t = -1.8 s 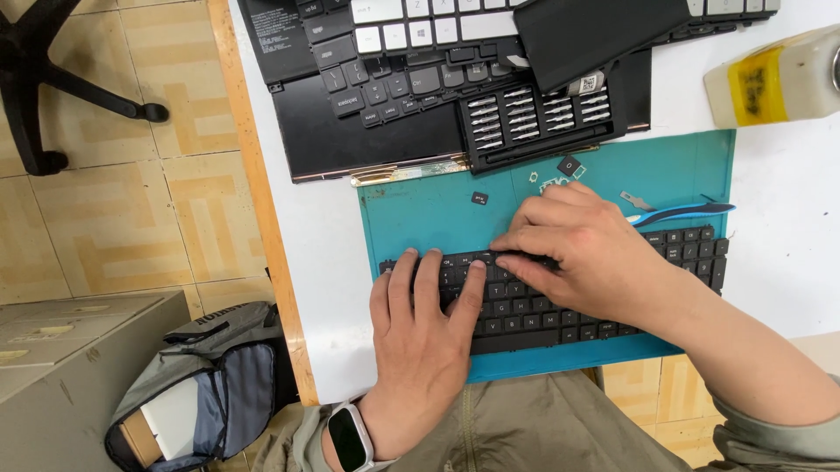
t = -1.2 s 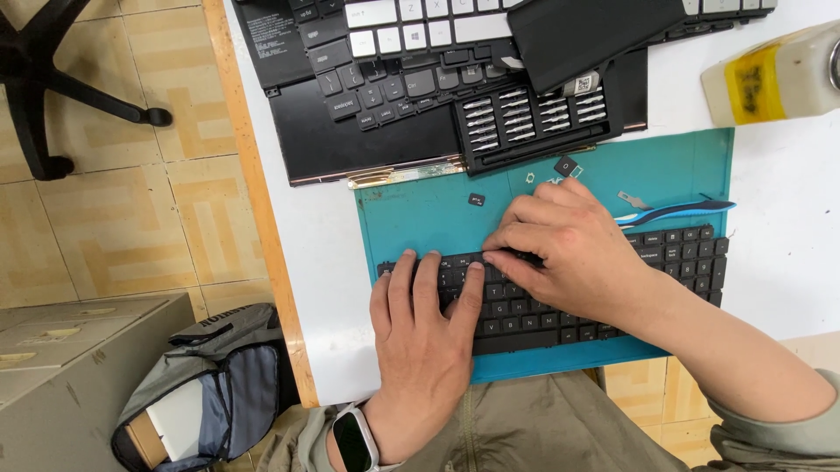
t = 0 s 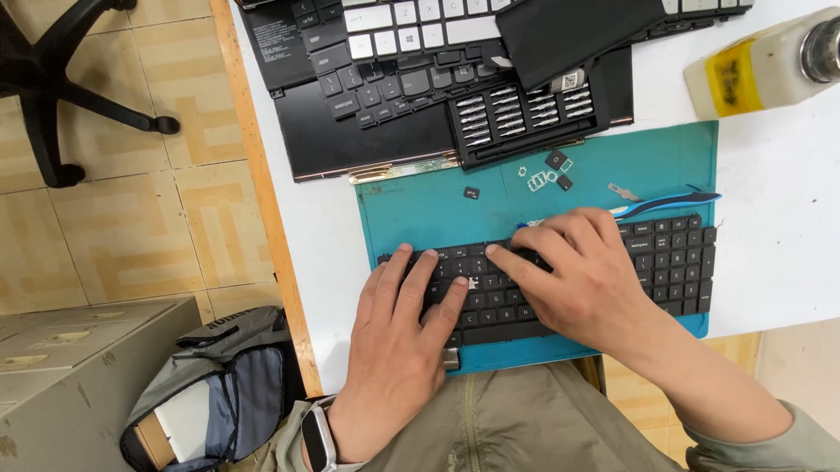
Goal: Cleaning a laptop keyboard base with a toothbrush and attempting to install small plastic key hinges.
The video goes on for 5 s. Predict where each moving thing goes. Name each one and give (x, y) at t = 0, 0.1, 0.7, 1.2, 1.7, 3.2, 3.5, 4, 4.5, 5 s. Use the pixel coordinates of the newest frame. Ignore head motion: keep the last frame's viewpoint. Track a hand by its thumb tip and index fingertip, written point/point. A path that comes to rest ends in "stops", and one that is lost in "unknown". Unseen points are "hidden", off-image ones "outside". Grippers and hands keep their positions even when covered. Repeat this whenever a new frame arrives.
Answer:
left hand: (428, 327)/(459, 280) (425, 319)/(452, 287) (368, 328)/(396, 317) (371, 333)/(399, 327) (414, 316)/(447, 277) (455, 270)/(471, 252) (456, 269)/(469, 252) (438, 270)/(468, 253) (455, 276)/(472, 253) (454, 276)/(471, 251)
right hand: (522, 258)/(494, 249) (530, 255)/(487, 248) (493, 283)/(489, 256) (525, 266)/(490, 249) (535, 267)/(493, 252) (534, 265)/(496, 258) (519, 259)/(491, 245) (509, 255)/(488, 239) (511, 262)/(494, 257) (505, 265)/(493, 249)

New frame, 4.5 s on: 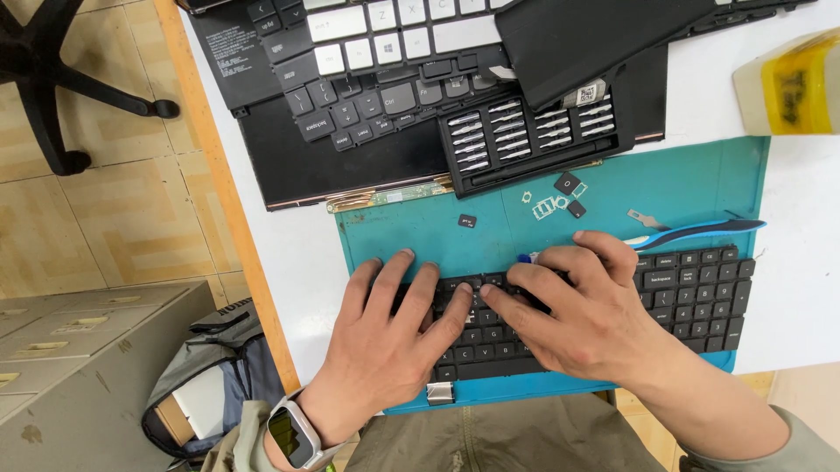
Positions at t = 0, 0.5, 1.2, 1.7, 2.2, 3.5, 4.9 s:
blue and white toothbrush: (643, 241) (643, 241) (643, 241) (643, 241) (643, 241) (642, 242) (602, 275)
left hand: (443, 317)/(464, 289) (442, 316)/(462, 287) (430, 314)/(462, 288) (439, 315)/(463, 288) (425, 316)/(461, 287) (417, 283)/(430, 270) (413, 266)/(421, 266)
right hand: (507, 303)/(488, 293) (500, 303)/(489, 283) (523, 315)/(490, 291) (510, 305)/(489, 286) (536, 300)/(486, 284) (589, 239)/(575, 242) (518, 278)/(523, 274)

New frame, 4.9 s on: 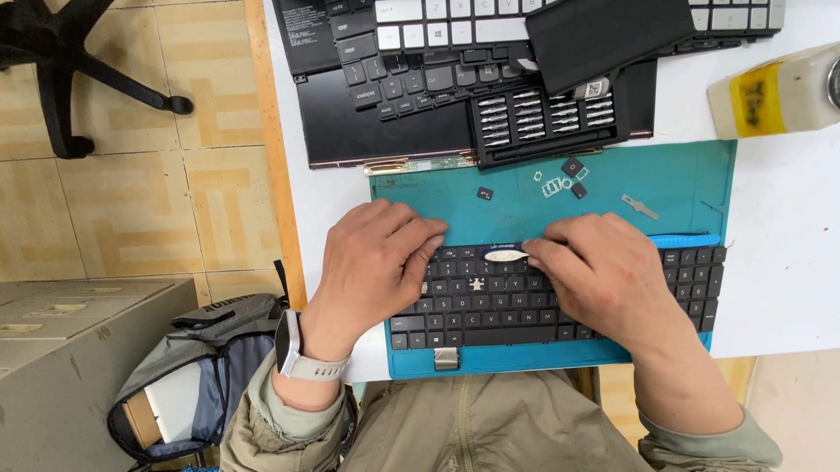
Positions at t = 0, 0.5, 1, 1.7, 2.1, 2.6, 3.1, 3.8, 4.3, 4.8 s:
blue and white toothbrush: (604, 246) (641, 224) (644, 216) (641, 204) stops
small black keycap: (487, 251) (487, 251) (487, 251) (487, 251) (487, 251) (487, 251) (487, 251) (473, 250) (468, 248) hidden
left hand: (438, 232)/(445, 233) (439, 256)/(477, 251) (459, 263)/(485, 257) (444, 269)/(491, 257) (439, 267)/(475, 263) (434, 268)/(467, 265) (431, 263)/(462, 264) (445, 257)/(443, 247) (444, 249)/(444, 246) (434, 246)/(430, 256)
right hand: (529, 250)/(533, 248) (585, 207)/(580, 201) (589, 198)/(585, 191) (590, 194)/(587, 190) (537, 263)/(502, 258) (519, 259)/(496, 252) (516, 260)/(500, 248) (499, 231)/(473, 238) (496, 228)/(491, 254) (475, 236)/(480, 259)

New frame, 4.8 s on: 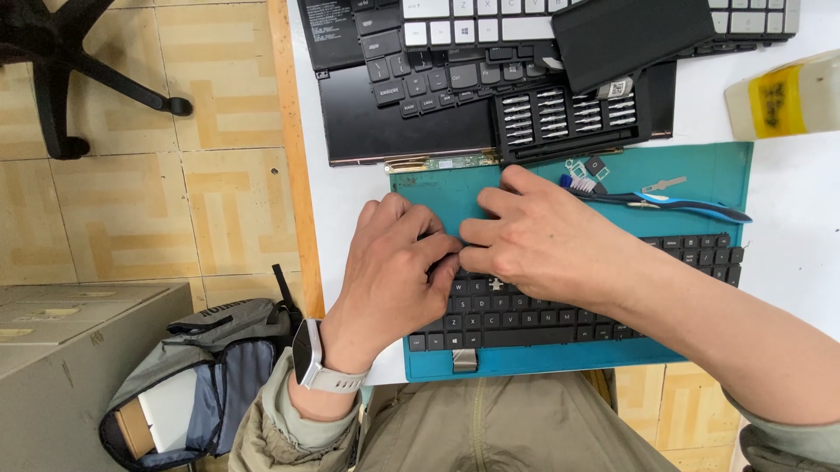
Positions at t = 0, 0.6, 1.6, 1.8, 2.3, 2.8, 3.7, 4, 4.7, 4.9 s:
small black keycap: hidden hidden (491, 249) (521, 247) (537, 239) (496, 254) (534, 330) (532, 292) (527, 213) (532, 212)
left hand: (452, 249)/(448, 258) (431, 251)/(443, 251) (423, 255)/(440, 262) (434, 254)/(444, 256) (457, 254)/(466, 245) (437, 303)/(460, 278) (528, 338)/(542, 328) (541, 274)/(548, 279) (528, 215)/(539, 190) (535, 220)/(549, 197)
right hand: (491, 239)/(496, 262) (490, 242)/(474, 260) (526, 233)/(519, 252) (527, 240)/(539, 257) (541, 236)/(537, 242) (507, 243)/(499, 256) (542, 331)/(553, 305) (654, 214)/(662, 181) (662, 211)/(625, 202) (680, 203)/(631, 192)

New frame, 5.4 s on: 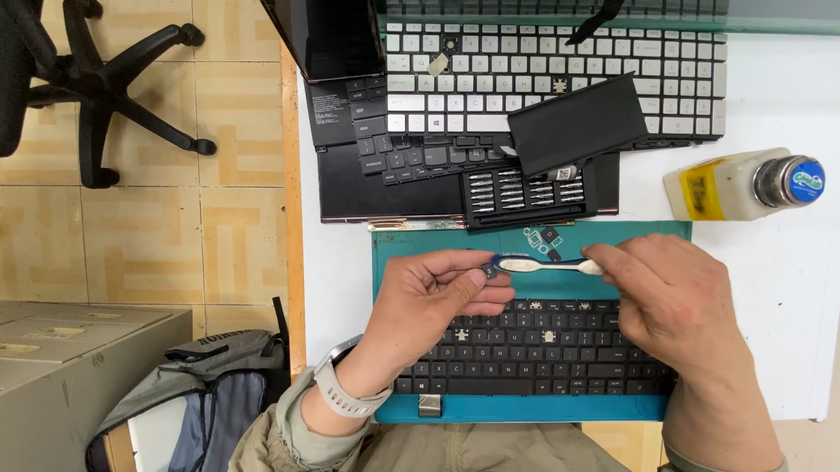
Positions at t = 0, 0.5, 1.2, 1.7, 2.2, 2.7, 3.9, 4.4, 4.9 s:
blue and white toothbrush: (597, 267) (604, 284) (578, 281) (574, 280) (568, 277) (576, 281) (581, 291) (575, 290) (566, 297)
small black keycap: (488, 270) (482, 269) (476, 266) (474, 261) (468, 254) (476, 264) (477, 265) (472, 265) (467, 266)
left hand: (483, 277)/(497, 255) (480, 271)/(494, 260) (476, 269)/(490, 248) (474, 269)/(485, 244) (474, 271)/(483, 235) (478, 275)/(498, 251) (476, 273)/(496, 256) (472, 271)/(493, 255) (465, 272)/(487, 259)
right hand: (637, 260)/(593, 253) (652, 286)/(597, 274) (600, 275)/(562, 265) (606, 272)/(565, 256) (611, 280)/(560, 253) (599, 274)/(564, 259) (610, 280)/(569, 263) (596, 280)/(562, 264) (589, 290)/(556, 275)

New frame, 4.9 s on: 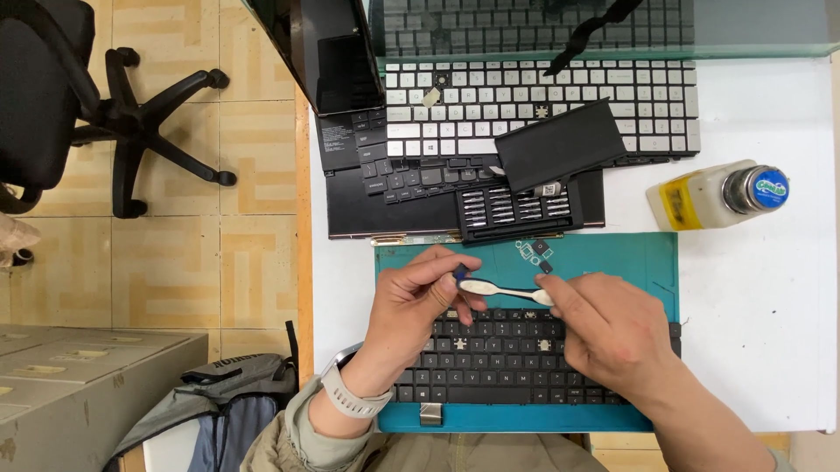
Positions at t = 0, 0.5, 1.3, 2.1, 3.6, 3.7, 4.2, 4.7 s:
blue and white toothbrush: (554, 299) (554, 297) (538, 302) (538, 302) (525, 283) (536, 289) (558, 293) (540, 312)
small black keycap: (461, 271) (416, 275) (448, 359) (453, 365) hidden hidden hidden hidden
left hand: (458, 276)/(479, 265) (411, 279)/(432, 263) (430, 358)/(451, 347) (440, 361)/(452, 358) (396, 351)/(409, 349) (378, 368)/(389, 360) (379, 375)/(390, 371) (379, 364)/(387, 368)
right hand: (578, 294)/(545, 280) (558, 284)/(555, 282) (462, 353)/(449, 376) (470, 353)/(459, 373) (520, 279)/(524, 267) (540, 284)/(547, 276) (560, 300)/(565, 292) (545, 314)/(537, 308)

